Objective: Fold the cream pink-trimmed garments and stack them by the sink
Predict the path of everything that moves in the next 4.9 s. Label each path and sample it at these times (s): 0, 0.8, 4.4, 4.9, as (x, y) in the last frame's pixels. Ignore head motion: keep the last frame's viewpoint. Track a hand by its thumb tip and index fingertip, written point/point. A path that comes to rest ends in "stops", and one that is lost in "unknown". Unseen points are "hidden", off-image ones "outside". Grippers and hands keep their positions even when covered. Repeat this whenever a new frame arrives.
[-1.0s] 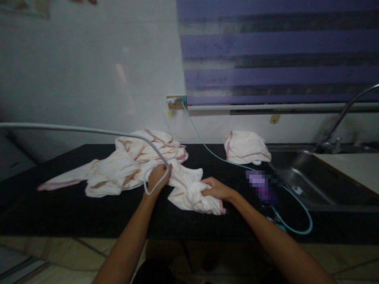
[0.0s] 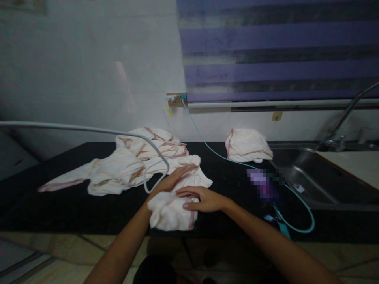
right hand: (185, 203)/(178, 192) (191, 199)/(192, 183) (206, 195)/(219, 182) (236, 175)/(230, 171)

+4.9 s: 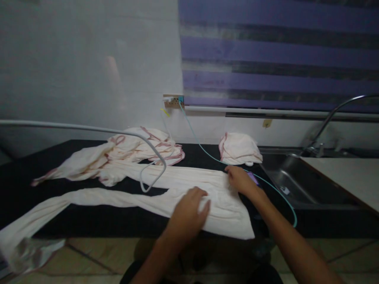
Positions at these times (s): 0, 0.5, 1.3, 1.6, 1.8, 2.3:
left hand: (208, 201)/(208, 196) (253, 254)/(238, 209) (236, 231)/(232, 208) (241, 232)/(239, 213) (249, 261)/(238, 224) (209, 229)/(216, 211)

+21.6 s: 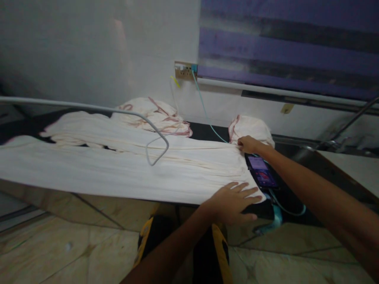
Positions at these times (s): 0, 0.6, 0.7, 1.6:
left hand: (257, 221)/(262, 199) (257, 220)/(262, 200) (257, 220)/(261, 202) (217, 176)/(210, 167)
right hand: (242, 148)/(239, 147) (267, 192)/(256, 192) (270, 198)/(258, 198) (258, 203)/(255, 205)

